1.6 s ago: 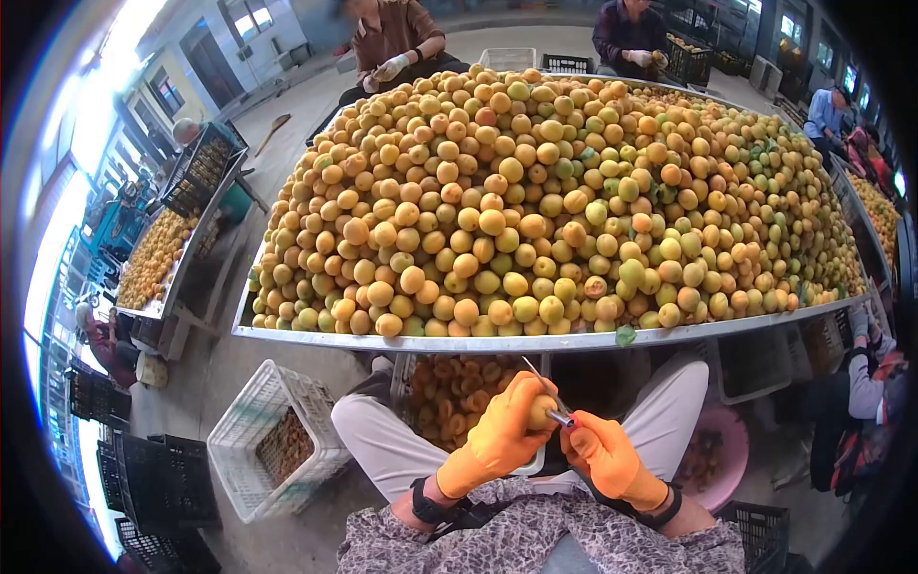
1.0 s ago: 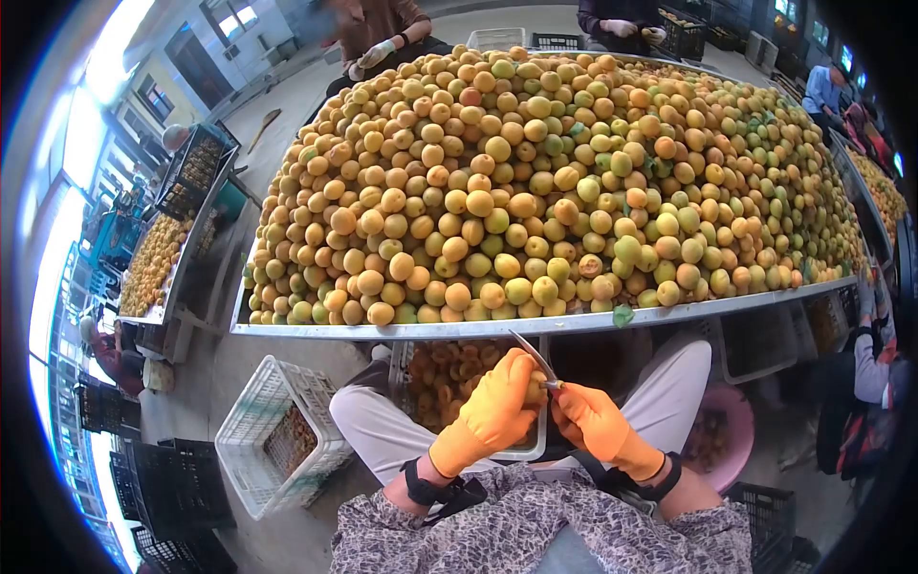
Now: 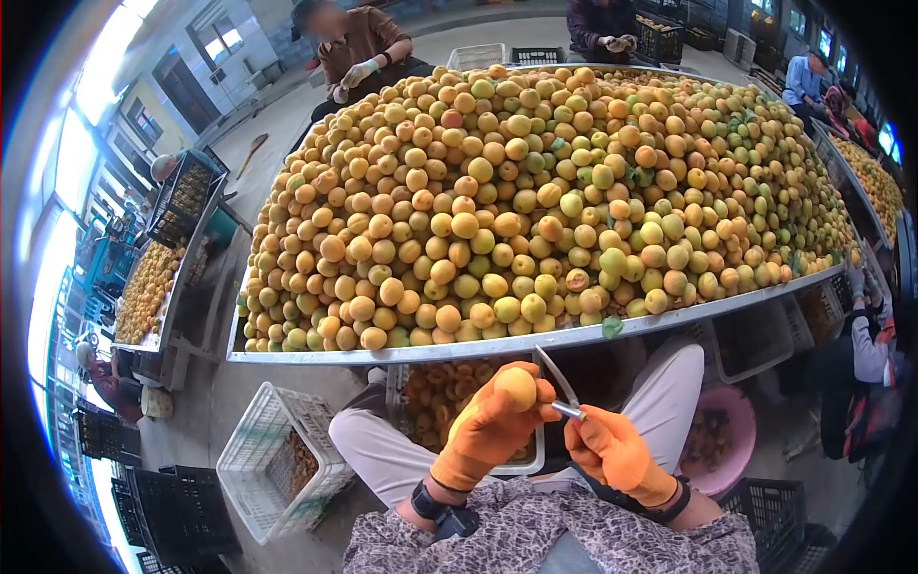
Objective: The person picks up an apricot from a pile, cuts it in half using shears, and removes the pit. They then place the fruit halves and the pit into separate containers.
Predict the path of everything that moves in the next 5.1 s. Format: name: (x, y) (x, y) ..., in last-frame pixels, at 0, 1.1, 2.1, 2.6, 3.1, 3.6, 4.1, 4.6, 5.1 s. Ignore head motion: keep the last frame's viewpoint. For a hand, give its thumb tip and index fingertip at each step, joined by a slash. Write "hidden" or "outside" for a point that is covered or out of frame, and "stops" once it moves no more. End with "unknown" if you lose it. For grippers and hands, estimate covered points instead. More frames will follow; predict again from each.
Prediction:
red-handled curved knife: (569, 406) (552, 413) (571, 446) (574, 446) (576, 446) (591, 450) (576, 441) (572, 404) (565, 400)
orange-yellow apricot: (515, 389) (523, 389) (532, 436) (533, 432) (538, 429) (563, 434) (541, 425) (535, 410) (549, 415)
left hand: (502, 402)/(538, 370) (500, 395)/(545, 357) (532, 468)/(559, 396) (534, 461)/(552, 396) (532, 464)/(568, 396) (561, 469)/(586, 403) (554, 461)/(561, 397) (513, 402)/(547, 368) (541, 393)/(558, 376)
right hand: (584, 418)/(574, 447) (566, 431)/(543, 446) (577, 456)/(552, 447) (578, 453)/(565, 458) (581, 452)/(556, 457) (590, 449)/(555, 447) (586, 444)/(574, 445) (554, 445)/(551, 388) (536, 444)/(541, 393)

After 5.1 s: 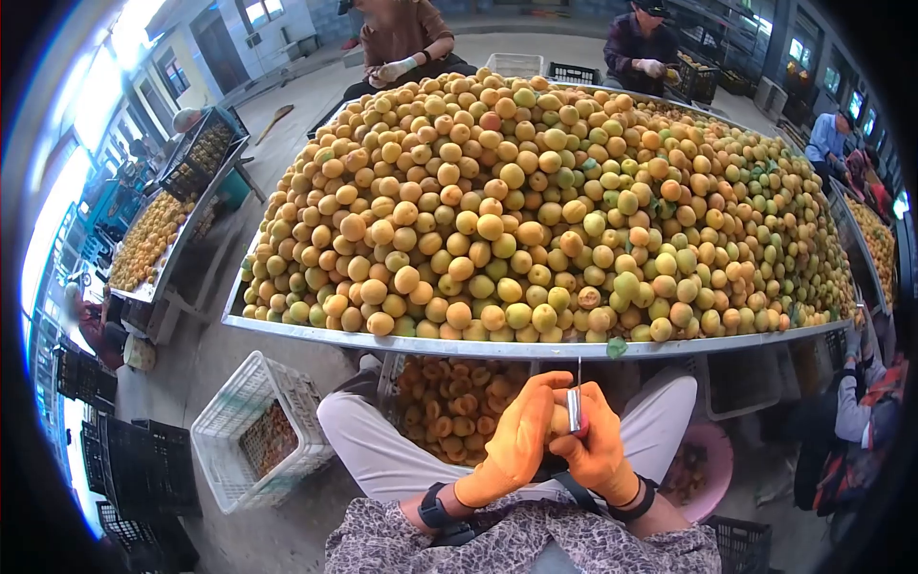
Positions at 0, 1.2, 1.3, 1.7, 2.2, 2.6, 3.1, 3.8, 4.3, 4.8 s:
red-handled curved knife: (577, 408) (603, 360) (595, 362) (614, 374) (628, 372) (658, 358) (697, 346) (536, 359) (627, 268) (562, 330)
orange-yellow apricot: (558, 420) (578, 405) (572, 407) (593, 406) (612, 393) (632, 384) (659, 364) hidden hidden hidden
greenish-yellow apricot: hidden hidden hidden hidden hidden hidden hidden hidden (489, 207) (491, 300)
left hand: (555, 398)/(569, 384) (466, 408)/(472, 382) (500, 421)/(506, 390) (593, 393)/(592, 383) (619, 388)/(616, 377) (613, 385)/(619, 373) (589, 398)/(598, 385) (381, 248)/(379, 232) (500, 237)/(503, 211) (485, 310)/(494, 271)
right hand: (545, 447)/(553, 399) (611, 407)/(567, 382) (606, 407)/(557, 388) (593, 411)/(588, 396) (609, 398)/(615, 386) (644, 379)/(627, 370) (686, 369)/(657, 346) (519, 398)/(505, 380) (612, 310)/(568, 309) (570, 354)/(553, 373)

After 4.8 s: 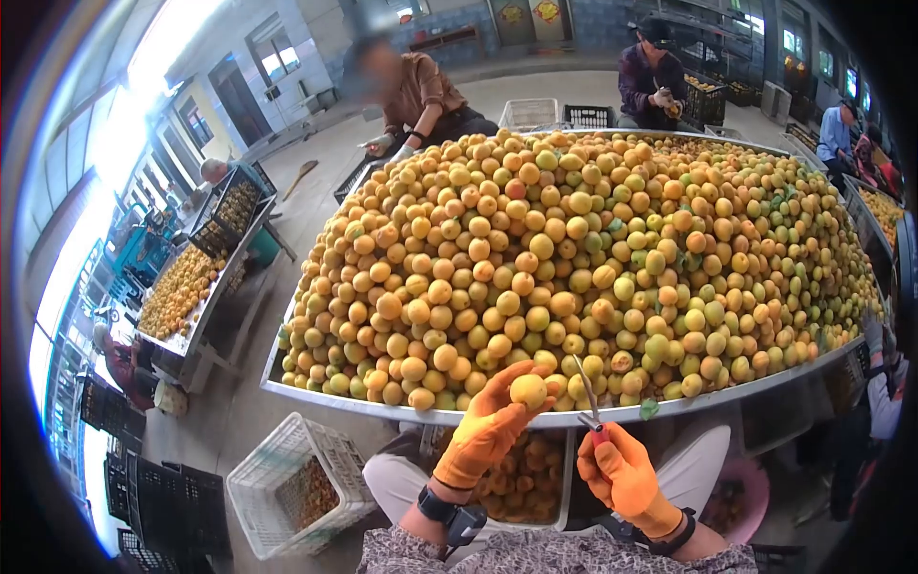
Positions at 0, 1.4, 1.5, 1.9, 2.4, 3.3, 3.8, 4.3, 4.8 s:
red-handled curved knife: (594, 418) (560, 476) (560, 469) (618, 458) (602, 482) (591, 495) (607, 524) stops
greenish-yellow apricot: (528, 392) (536, 475) (537, 470) (542, 449) (567, 450) (582, 484) (582, 514) (576, 519) (571, 515)
left hand: (523, 404)/(530, 361) (550, 491)/(539, 448) (550, 485)/(540, 444) (547, 462)/(553, 422) (545, 458)/(578, 425) (576, 499)/(596, 453) (588, 549)/(611, 492) (590, 552)/(600, 501) (582, 552)/(588, 497)
right hand: (601, 441)/(586, 454) (570, 495)/(553, 496) (570, 488)/(553, 495) (629, 475)/(617, 492) (617, 501)/(605, 517) (600, 514)/(584, 515) (619, 537)/(591, 522) (600, 538)/(570, 522) (600, 539)/(576, 521)

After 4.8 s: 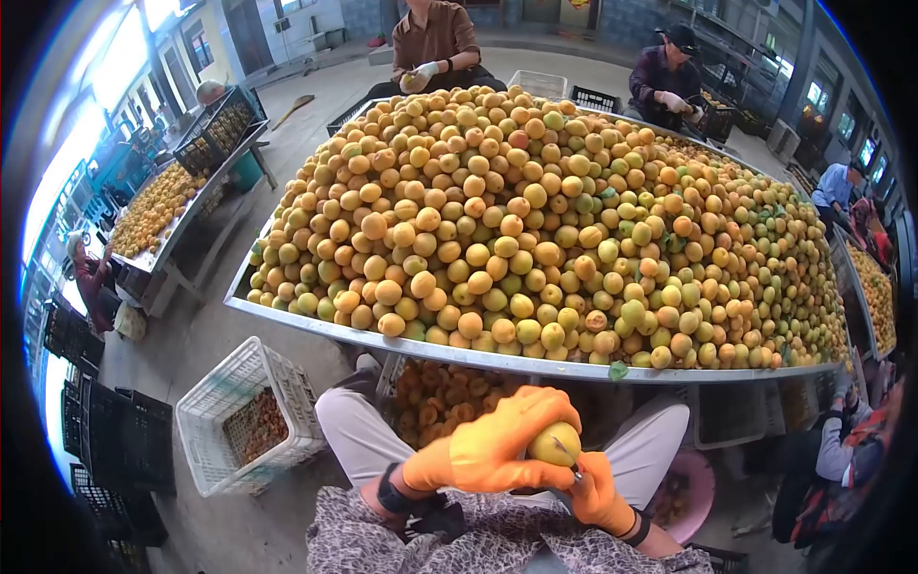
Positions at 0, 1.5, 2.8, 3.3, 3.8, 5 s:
red-handled curved knife: (575, 469) (523, 435) (526, 393) (599, 415) (680, 384) (559, 410)
greenish-yellow apricot: (555, 446) hidden (499, 424) (576, 433) (650, 408) (541, 438)
left hand: (565, 489)/(572, 428) (543, 446)/(546, 418) (478, 424)/(488, 419) (566, 425)/(567, 425) (541, 429)/(537, 428) (550, 454)/(540, 407)
right hand: (577, 482)/(548, 465) (516, 460)/(525, 403) (500, 443)/(491, 407) (570, 454)/(573, 413) (661, 421)/(650, 385) (532, 453)/(531, 426)

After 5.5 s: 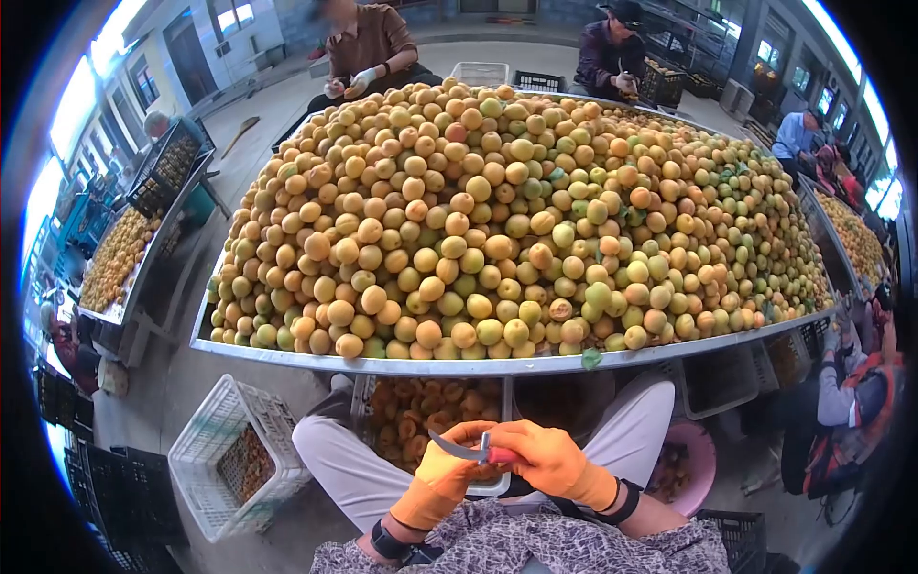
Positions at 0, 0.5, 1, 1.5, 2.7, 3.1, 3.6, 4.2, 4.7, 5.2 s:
red-handled curved knife: (480, 453) (458, 451) (547, 403) (626, 380) (503, 438) (497, 441) (504, 423) (530, 429) (502, 446) (500, 453)
golden-orange apricot: hidden hidden hidden (542, 254) (479, 432) (485, 442) (496, 431) (480, 413) (470, 420) (470, 434)
left hand: (497, 453)/(496, 431) (473, 444)/(476, 432) (540, 427)/(549, 412) (552, 268)/(544, 241) (496, 444)/(490, 410) (498, 447)/(491, 418) (504, 437)/(501, 411) (459, 422)/(485, 383) (446, 432)/(478, 393) (455, 446)/(479, 405)
right hand: (510, 463)/(489, 436) (490, 456)/(474, 425) (546, 418)/(554, 386) (639, 399)/(629, 395) (525, 457)/(512, 471) (508, 461)/(509, 465) (514, 445)/(518, 448) (547, 448)/(530, 467) (518, 465)/(510, 484) (505, 475)/(503, 482)

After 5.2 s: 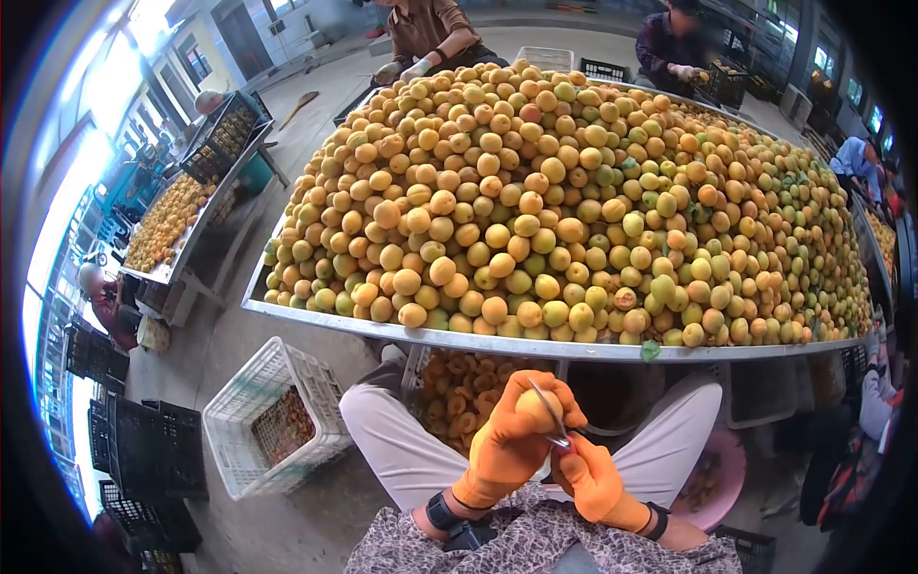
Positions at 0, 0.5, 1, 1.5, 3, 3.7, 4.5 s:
red-handled curved knife: (559, 435) (567, 442) (574, 456) (582, 454) (568, 422) (616, 356) (576, 396)
golden-orange apricot: (539, 410) (544, 419) (543, 437) (558, 436) hidden (588, 403) (552, 433)
left hand: (524, 421)/(550, 382) (540, 436)/(564, 384) (542, 474)/(567, 405) (560, 468)/(582, 405) (562, 405)/(587, 387) (500, 387)/(532, 386) (533, 417)/(545, 410)
right hand: (563, 457)/(556, 465) (569, 461)/(559, 470) (569, 470)/(573, 472) (577, 467)/(573, 469) (562, 450)/(571, 401) (627, 400)/(576, 378) (542, 449)/(535, 421)

